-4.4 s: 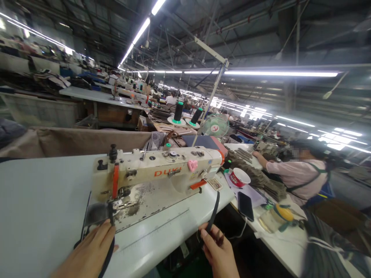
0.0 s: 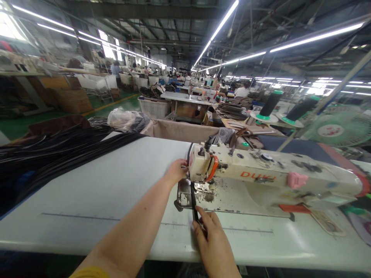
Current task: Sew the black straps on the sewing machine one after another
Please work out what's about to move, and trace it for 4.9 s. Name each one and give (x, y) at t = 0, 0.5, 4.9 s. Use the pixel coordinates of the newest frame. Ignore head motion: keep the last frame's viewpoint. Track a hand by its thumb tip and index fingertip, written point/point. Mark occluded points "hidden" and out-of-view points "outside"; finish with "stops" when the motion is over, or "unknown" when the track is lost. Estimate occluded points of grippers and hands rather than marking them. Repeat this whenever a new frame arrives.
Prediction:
black strap: (190, 153) (170, 157) hidden
small metal thread snips: (202, 228) (190, 216) hidden
left hand: (188, 169)/(190, 168) (177, 170)/(174, 171) unknown
right hand: (198, 221)/(195, 206) (189, 218)/(185, 217) unknown

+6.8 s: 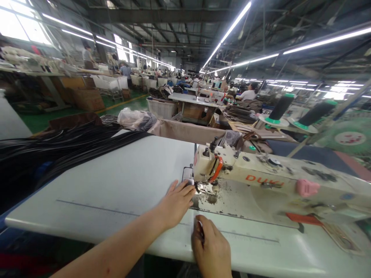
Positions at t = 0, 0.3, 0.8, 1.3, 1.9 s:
black strap: (196, 187) (196, 185) (195, 155) (181, 158) (176, 160)
left hand: (192, 201)/(197, 191) (191, 200)/(197, 190) (196, 177)/(202, 175) (189, 183)/(191, 184) (188, 190)/(190, 190)

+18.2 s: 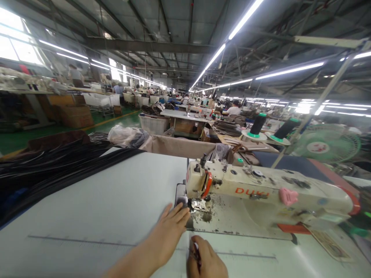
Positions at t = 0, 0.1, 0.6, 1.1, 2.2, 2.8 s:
black strap: (190, 207) (190, 205) (190, 204) (189, 202) (176, 172) (166, 177)
left hand: (184, 225)/(193, 214) (184, 224)/(192, 213) (183, 222)/(191, 211) (181, 219)/(190, 209) (185, 201)/(186, 200) (182, 208)/(185, 207)

